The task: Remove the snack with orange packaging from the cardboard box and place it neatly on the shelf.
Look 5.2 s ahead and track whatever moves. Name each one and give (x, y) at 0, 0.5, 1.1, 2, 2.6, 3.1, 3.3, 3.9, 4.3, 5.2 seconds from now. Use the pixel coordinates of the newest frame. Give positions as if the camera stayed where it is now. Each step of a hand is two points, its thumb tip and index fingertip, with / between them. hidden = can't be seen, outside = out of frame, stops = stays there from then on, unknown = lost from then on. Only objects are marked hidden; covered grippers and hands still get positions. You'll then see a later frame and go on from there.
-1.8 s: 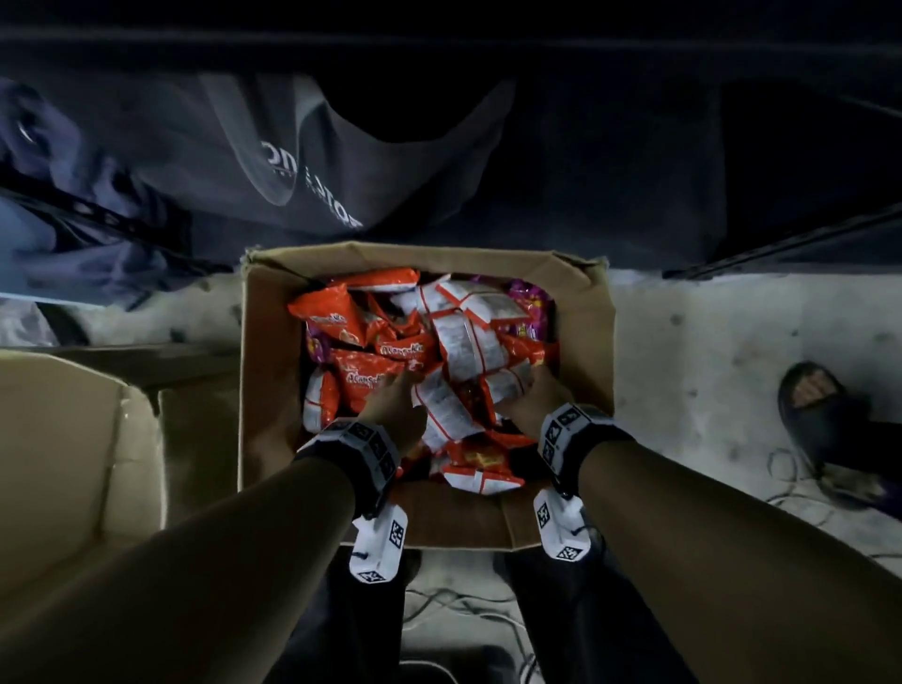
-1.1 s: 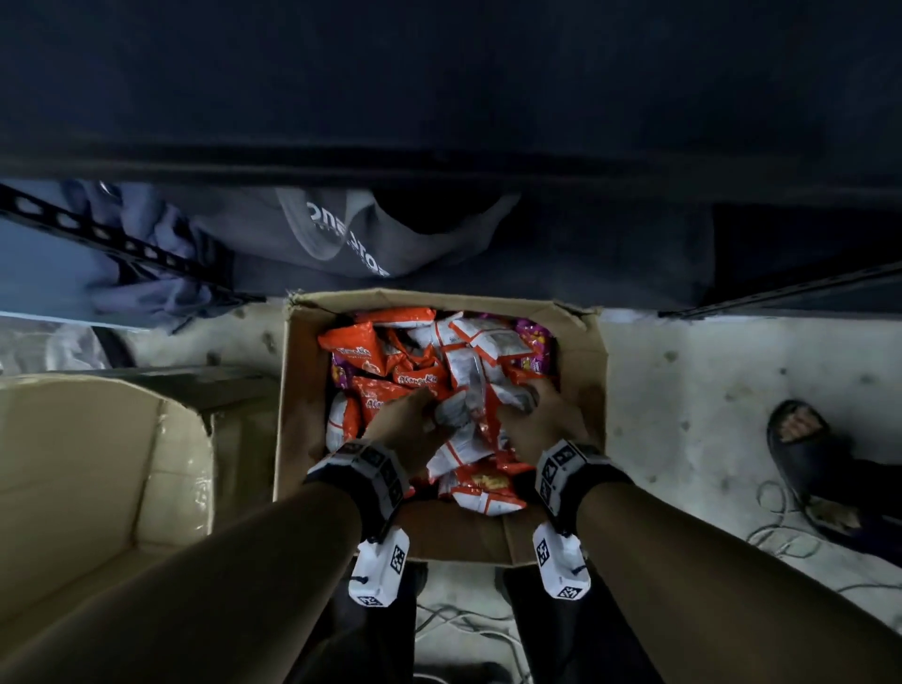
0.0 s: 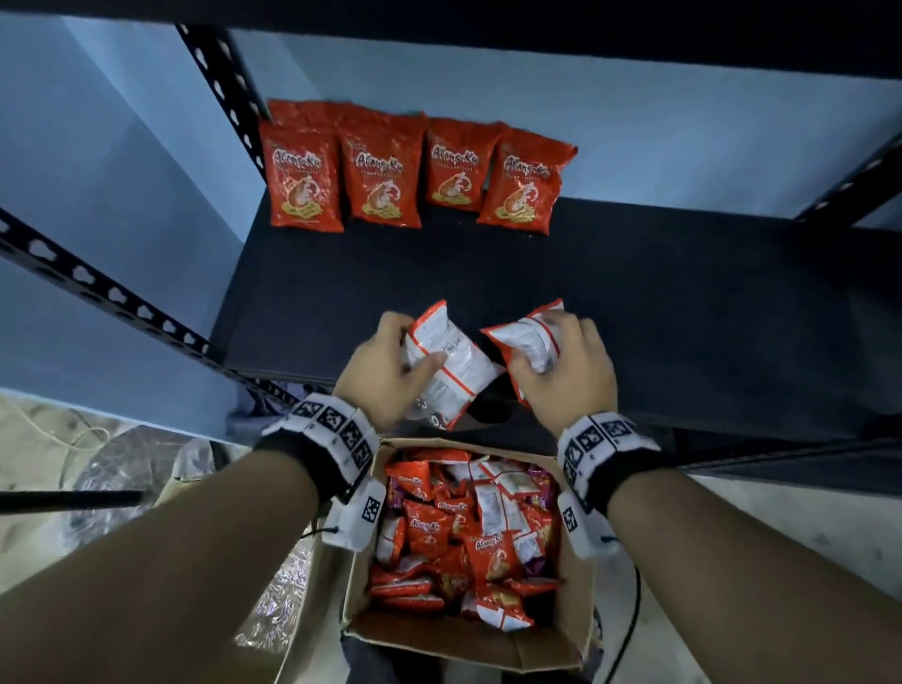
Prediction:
orange snack packet: (450, 364) (460, 359) (456, 352) (463, 367) (465, 369) (467, 366) (470, 364) (459, 338) (452, 240) (455, 197)
orange snack packet: (528, 343) (540, 337) (543, 332) (559, 339) (551, 354) (580, 346) (575, 339) (536, 318) (524, 232) (525, 197)
left hand: (440, 354)/(415, 332) (471, 344)/(441, 299) (481, 398)/(435, 300) (452, 359)/(435, 342) (466, 353)/(438, 339) (467, 348)/(449, 337) (468, 344)/(453, 329) (456, 322)/(431, 309) (442, 222)/(417, 206) (474, 228)/(466, 194)
right hand: (517, 356)/(540, 325) (512, 340)/(538, 301) (513, 327)/(545, 286) (483, 340)/(491, 353) (535, 408)/(555, 349) (581, 349)/(601, 319) (576, 326)/(591, 313) (535, 323)/(559, 303) (523, 225)/(544, 212) (516, 219)/(525, 199)

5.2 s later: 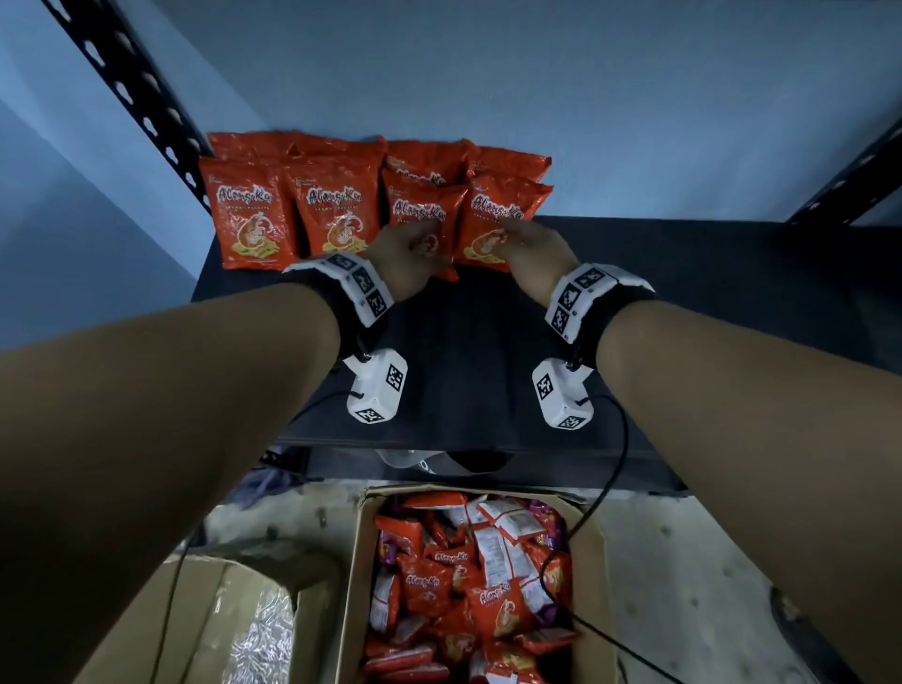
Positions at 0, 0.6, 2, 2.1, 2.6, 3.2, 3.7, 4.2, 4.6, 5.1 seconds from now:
orange snack packet: (400, 534) (400, 534) (416, 545) (414, 549) (391, 503) (425, 399) (450, 402) (443, 407) (433, 404) (424, 386)
orange snack packet: (513, 519) (513, 519) (506, 525) (506, 529) (489, 504) (550, 381) (559, 379) stops
left hand: (446, 258)/(434, 221) (447, 435)/(439, 442) (418, 548)/(417, 537) (417, 555)/(418, 543) (377, 471)/(387, 461) (405, 348)/(416, 345) (417, 343)/(413, 355) (387, 347)/(392, 375) (358, 347)/(363, 372) (348, 335)/(356, 371)
right hand: (491, 245)/(499, 221) (492, 453)/(490, 459) (506, 536)/(517, 537) (507, 543)/(519, 539) (491, 459)/(498, 460) (561, 311)/(583, 292) (503, 348)/(500, 385) (513, 344)/(508, 386) (511, 341)/(509, 375) (479, 338)/(477, 377)

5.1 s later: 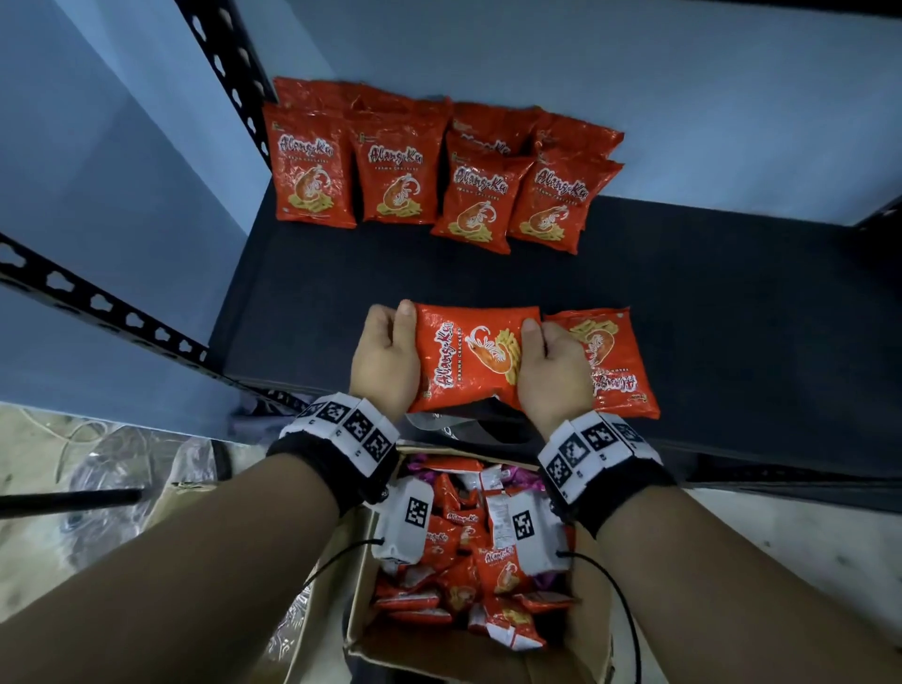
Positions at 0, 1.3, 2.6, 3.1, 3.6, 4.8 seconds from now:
orange snack packet: (474, 357) (466, 336) (466, 336) (467, 331) (459, 357) (320, 260)
orange snack packet: (603, 364) (598, 390) (546, 436) (555, 407) (585, 368) (427, 264)
left hand: (405, 300)/(408, 335) (545, 413)/(537, 406) (510, 389)/(495, 415) (505, 338)/(493, 333) (478, 380)/(472, 371) (321, 275)/(291, 245)
right hand: (532, 316)/(525, 354) (597, 380)/(621, 377) (609, 414)/(619, 441) (568, 421)/(582, 415) (592, 369)/(606, 378) (418, 268)/(442, 240)

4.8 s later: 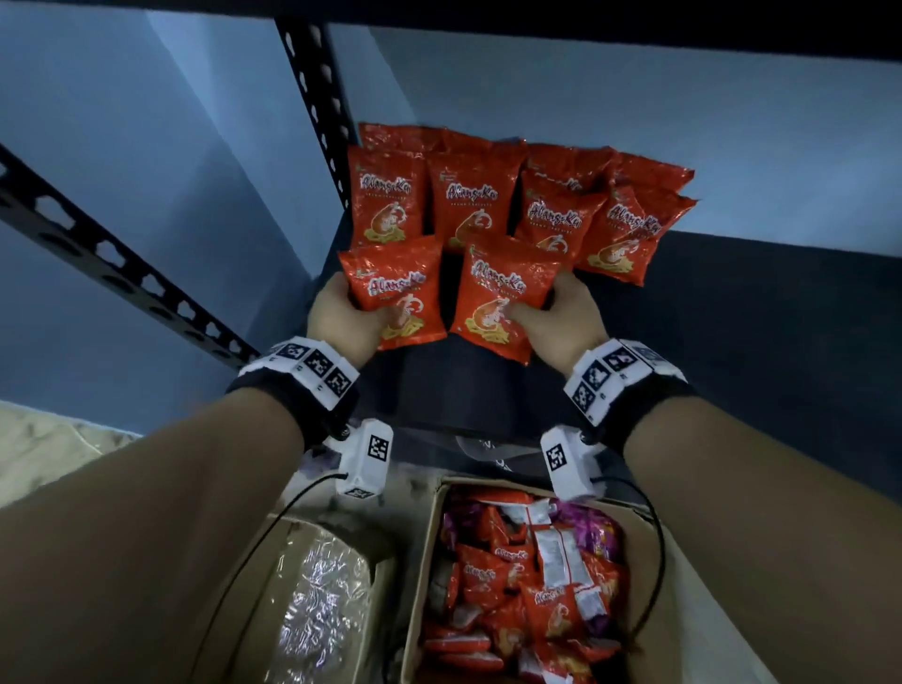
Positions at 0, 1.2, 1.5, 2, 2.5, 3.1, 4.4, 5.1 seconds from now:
orange snack packet: (396, 290) (384, 219) (385, 228) stops
orange snack packet: (503, 295) (468, 227) stops
orange snack packet: (502, 498) (502, 498) (502, 498) (502, 498) (502, 498) (508, 501) (542, 479) (542, 381)
orange snack packet: (561, 556) (561, 556) (561, 556) (561, 556) (561, 556) (553, 544) (634, 484) (656, 403)
left hand: (403, 305)/(373, 276) (401, 263)/(394, 255) (438, 358)/(424, 355) (494, 539)/(488, 543) (505, 542)/(494, 532) (499, 507)/(497, 493) (508, 464)/(502, 476) (523, 415)/(511, 393)
right hand: (502, 299)/(521, 272) (476, 254)/(479, 241) (490, 366)/(490, 367) (567, 550)/(568, 557) (566, 575)/(581, 564) (539, 565)/(580, 528) (615, 526)/(663, 451) (631, 411)/(690, 360)

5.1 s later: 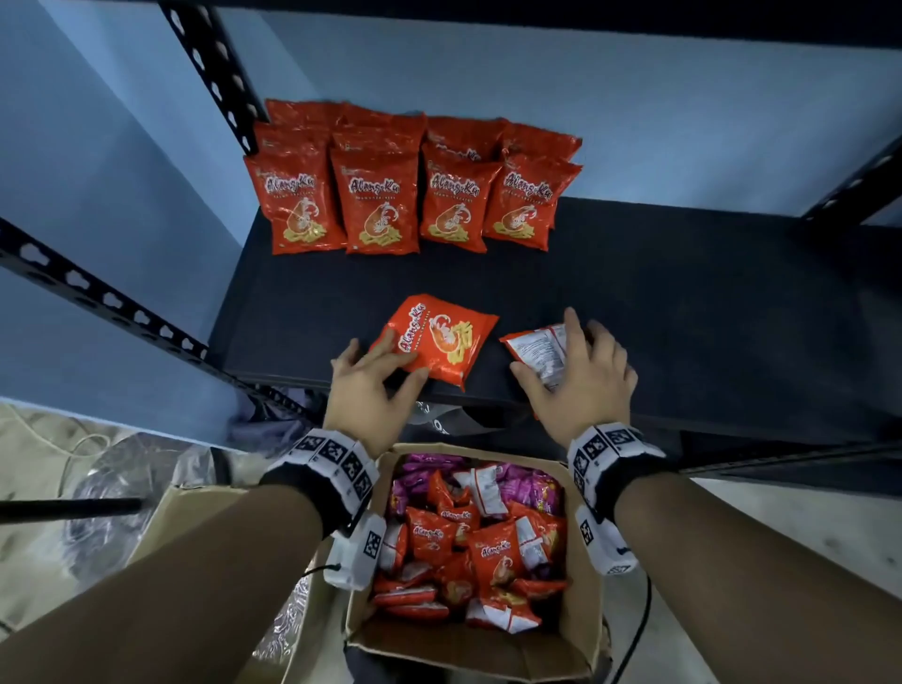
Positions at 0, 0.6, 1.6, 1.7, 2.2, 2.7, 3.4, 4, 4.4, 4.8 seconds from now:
orange snack packet: (440, 338) (437, 341) (434, 349) (434, 350) (435, 349) (434, 347) (430, 345) (429, 349) (437, 301) (441, 217)
orange snack packet: (545, 354) (542, 354) (562, 332) (556, 328) (547, 343) (552, 351) (548, 349) (526, 354) (520, 301) (528, 219)
left hand: (422, 370)/(415, 352) (476, 335)/(457, 299) (483, 357)/(457, 304) (483, 356)/(457, 303) (482, 358)/(456, 304) (480, 364)/(440, 297) (453, 363)/(445, 333) (435, 360)/(375, 334) (433, 305)/(400, 297) (423, 218)/(409, 214)
right hand: (520, 361)/(574, 314) (524, 353)/(531, 323) (581, 337)/(585, 311) (584, 330)/(593, 302) (536, 326)/(537, 296) (509, 366)/(558, 302) (552, 374)/(578, 326) (520, 349)/(570, 333) (538, 277)/(550, 289) (547, 217)/(552, 225)

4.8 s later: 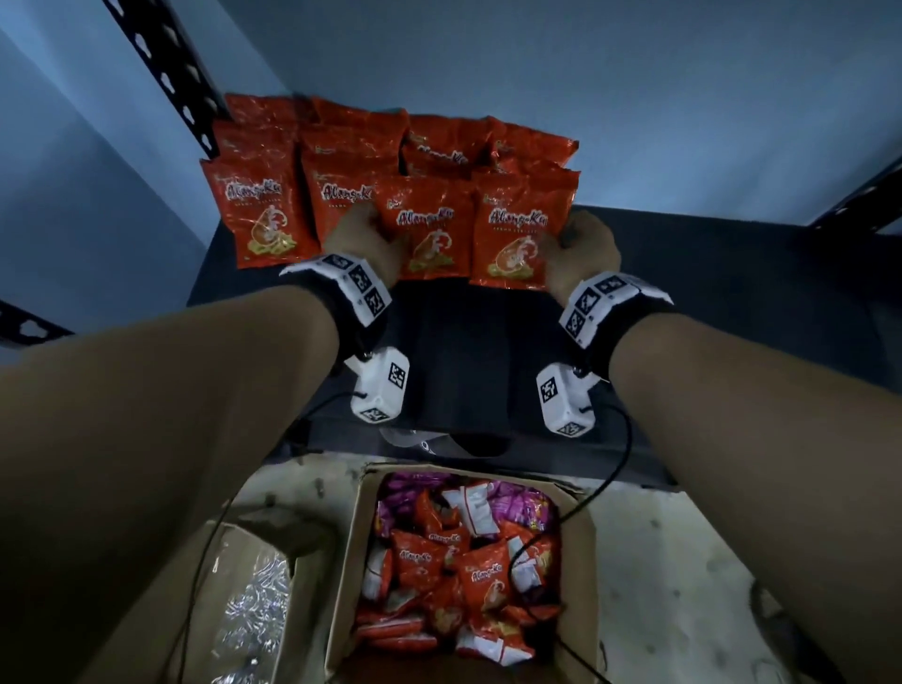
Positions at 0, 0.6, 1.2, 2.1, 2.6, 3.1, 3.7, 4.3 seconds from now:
orange snack packet: (495, 639) (495, 639) (495, 639) (505, 643) (488, 628) (417, 530) (373, 390) (397, 384)
orange snack packet: (533, 613) (533, 613) (533, 613) (523, 617) (524, 592) (478, 500) (470, 340) (489, 367)
left hand: (403, 228)/(388, 222) (437, 284)/(428, 273) (454, 537)/(442, 534) (487, 634)/(484, 607) (468, 608)/(464, 614) (392, 532)/(384, 532) (346, 398)/(336, 406) (401, 367)/(381, 327)
right hand: (541, 226)/(547, 235) (527, 279)/(531, 265) (521, 532)/(526, 540) (530, 612)/(533, 605) (521, 589)/(534, 593) (495, 507)/(504, 514) (496, 339)/(497, 346) (480, 376)/(497, 356)

